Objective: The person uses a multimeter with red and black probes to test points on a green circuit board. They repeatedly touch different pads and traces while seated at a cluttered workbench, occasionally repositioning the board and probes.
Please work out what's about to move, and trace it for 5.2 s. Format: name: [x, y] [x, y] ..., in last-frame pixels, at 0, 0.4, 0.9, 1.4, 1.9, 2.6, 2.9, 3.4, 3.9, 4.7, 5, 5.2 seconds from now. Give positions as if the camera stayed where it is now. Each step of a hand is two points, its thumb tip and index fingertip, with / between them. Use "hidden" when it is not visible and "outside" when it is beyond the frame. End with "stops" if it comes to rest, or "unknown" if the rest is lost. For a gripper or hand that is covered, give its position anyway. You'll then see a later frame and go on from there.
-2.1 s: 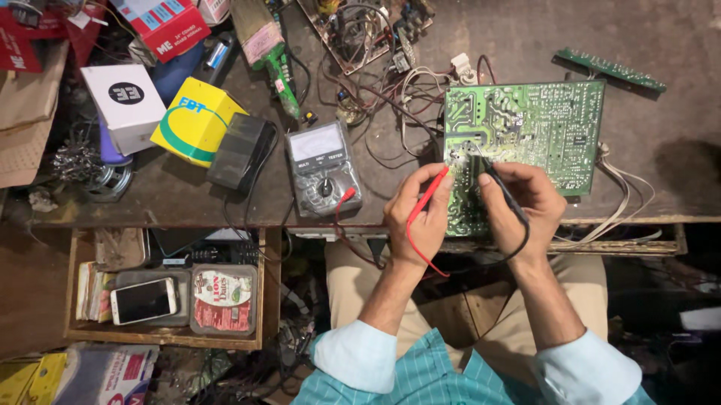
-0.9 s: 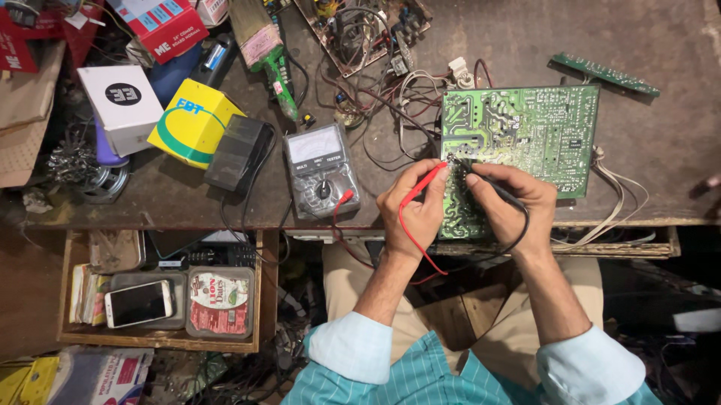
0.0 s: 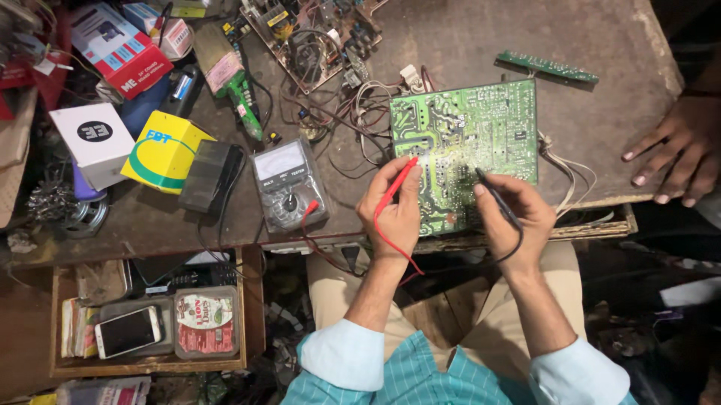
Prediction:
red multimeter probe: [398, 182] [393, 140] [402, 121] [404, 141] [401, 143] [404, 145] [403, 146] [389, 195] [463, 294] [488, 257] [531, 241] [494, 250]
black multimeter probe: [498, 198] [493, 211] [489, 210] [480, 221] [495, 179] [483, 172] [482, 174] [502, 201] [478, 229] [438, 274] [404, 253] [438, 276]
left hand: [415, 170]/[405, 162] [411, 134]/[404, 121] [424, 117]/[417, 109] [425, 143]/[420, 134] [423, 150]/[421, 141] [421, 153]/[421, 144] [420, 153]/[420, 143] [405, 184]/[403, 176] [468, 281]/[476, 259] [446, 260]/[460, 256] [383, 233]/[398, 231] [423, 247]/[433, 239]
right hand: [481, 190]/[492, 178] [474, 198]/[486, 191] [471, 197]/[481, 192] [463, 208]/[468, 197] [479, 166]/[488, 156] [463, 163]/[469, 152] [463, 166]/[467, 156] [477, 193]/[485, 184] [488, 297]/[465, 283] [477, 275]/[457, 266] [519, 262]/[500, 240] [522, 263]/[489, 238]

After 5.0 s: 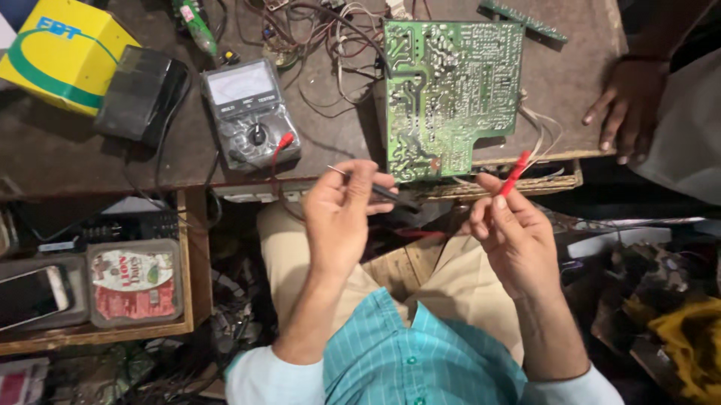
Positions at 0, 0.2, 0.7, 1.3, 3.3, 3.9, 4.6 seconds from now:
red multimeter probe: [513, 178] [477, 188] [424, 191] [473, 198] [552, 224] [511, 226] [565, 155]
black multimeter probe: [386, 195] [425, 217] [455, 193] hidden [515, 217] [487, 241] [376, 27]
left hand: [364, 171]/[377, 170] [411, 185]/[417, 178] [439, 198]/[440, 169] [440, 217]/[466, 175] unknown
right hand: [502, 199]/[480, 179] [509, 199]/[469, 177] [454, 206]/[446, 186] [461, 208]/[444, 224] [524, 234]/[508, 208] [497, 235]/[471, 214] [577, 152]/[591, 119]

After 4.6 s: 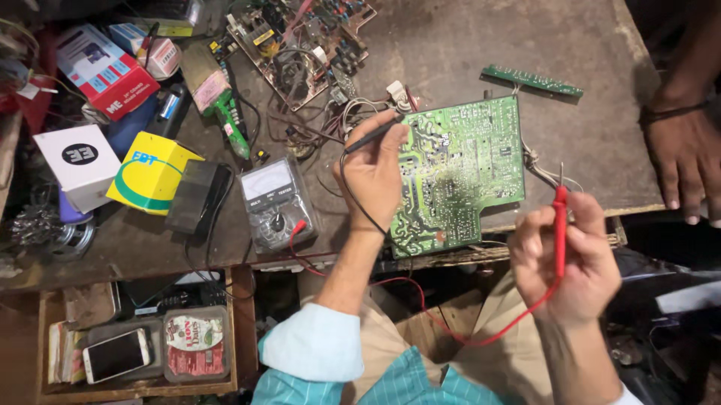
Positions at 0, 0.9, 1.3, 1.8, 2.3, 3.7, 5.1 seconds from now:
red multimeter probe: [560, 231] [461, 177] [455, 177] [448, 179] [461, 173] [450, 166] [460, 172]
left hand: [397, 130]/[391, 120] [403, 133]/[396, 126] [401, 134]/[395, 126] [401, 134]/[395, 125] [399, 131]/[394, 125] [407, 148]/[403, 138] [401, 129]/[399, 126]
right hand: [572, 227]/[579, 197] [444, 164]/[453, 154] [436, 163]/[443, 155] [431, 165]/[436, 160] [442, 161]/[449, 154] [437, 157]/[439, 147] [446, 161]/[450, 160]

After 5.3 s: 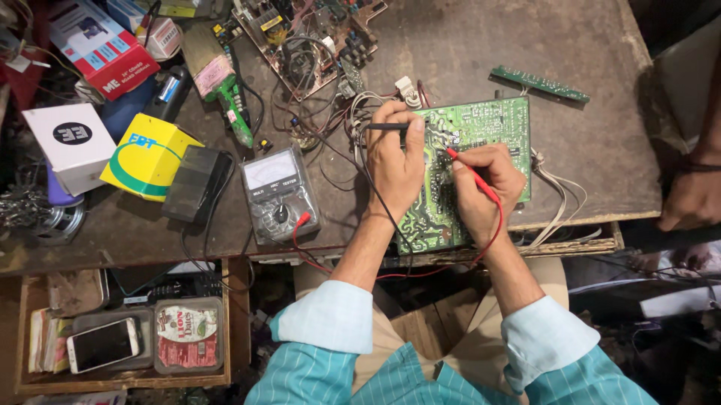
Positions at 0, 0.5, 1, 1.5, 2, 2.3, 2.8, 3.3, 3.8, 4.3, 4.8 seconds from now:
black multimeter probe: [391, 126] [389, 125] [391, 128] [393, 130] [392, 129] [391, 129] [392, 129] [392, 132] [396, 134] [404, 136] [399, 129]
left hand: [418, 122]/[414, 119] [417, 123]/[413, 120] [419, 125]/[413, 121] [418, 126]/[412, 121] [418, 125]/[412, 121] [419, 125]/[412, 121] [417, 128]/[411, 125] [418, 129]/[413, 127] [420, 133]/[415, 131] [425, 136]/[418, 125] [425, 128]/[418, 126]
right hand: [458, 161]/[462, 160] [459, 160]/[463, 160] [460, 161]/[463, 161] [455, 160]/[459, 159] [451, 164]/[453, 162] [451, 163]/[453, 162] [455, 159]/[458, 158] [453, 155]/[457, 147] [448, 153]/[451, 142] [450, 153]/[451, 147] [459, 151]/[462, 144]

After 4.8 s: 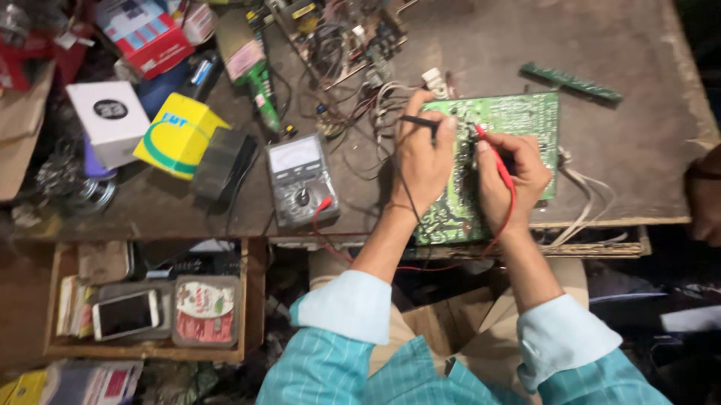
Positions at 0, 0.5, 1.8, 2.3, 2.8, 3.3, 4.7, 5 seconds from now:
red multimeter probe: [497, 159] [494, 172] [488, 172] [495, 166] [487, 162] [484, 163] [497, 198] [495, 199]
black multimeter probe: [424, 121] [422, 117] [420, 122] [420, 120] [422, 122] [421, 122] [416, 170] [417, 170]
left hand: [450, 121]/[443, 119] [447, 113]/[440, 113] [447, 117]/[439, 116] [447, 118]/[440, 119] [446, 121]/[440, 121] [446, 122]/[440, 123] [443, 159]/[436, 153] [443, 165]/[435, 157]
right hand: [482, 145]/[486, 139] [481, 155]/[485, 157] [477, 157]/[481, 156] [481, 150]/[486, 149] [472, 147]/[476, 139] [470, 149]/[473, 140] [482, 178]/[492, 170] [480, 180]/[488, 174]

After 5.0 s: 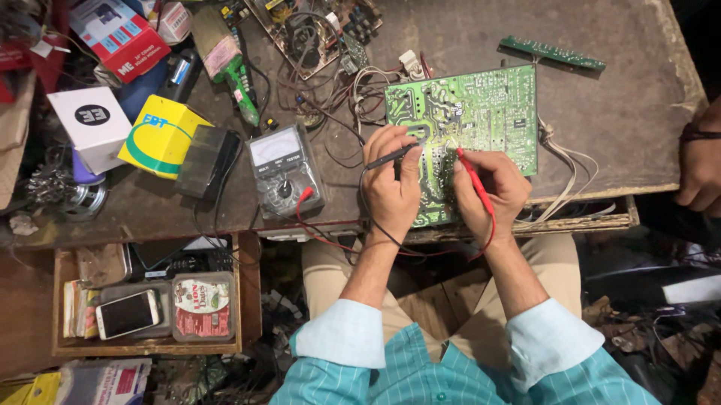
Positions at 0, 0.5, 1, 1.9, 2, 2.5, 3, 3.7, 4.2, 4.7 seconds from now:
red multimeter probe: [475, 180] [470, 181] [468, 178] [462, 176] [461, 178] [475, 174] [474, 171] [461, 174] [459, 175] [465, 180]
black multimeter probe: [393, 155] [398, 158] [399, 157] [400, 160] [399, 162] [405, 128] [405, 123] [412, 114] [413, 113] [414, 120]
left hand: [418, 148]/[411, 141] [420, 152]/[412, 143] [423, 152]/[414, 143] [419, 152]/[410, 144] [419, 152]/[410, 143] [429, 133]/[423, 126] [424, 134]/[421, 128] [428, 129]/[421, 126] [430, 128]/[424, 127] [429, 134]/[423, 130]
right hand: [459, 161]/[467, 154] [452, 164]/[457, 157] [450, 163]/[454, 155] [444, 161]/[447, 154] [444, 161]/[447, 155] [457, 159]/[465, 155] [455, 157]/[463, 153] [444, 160]/[448, 153] [443, 161]/[447, 156] [449, 164]/[454, 160]

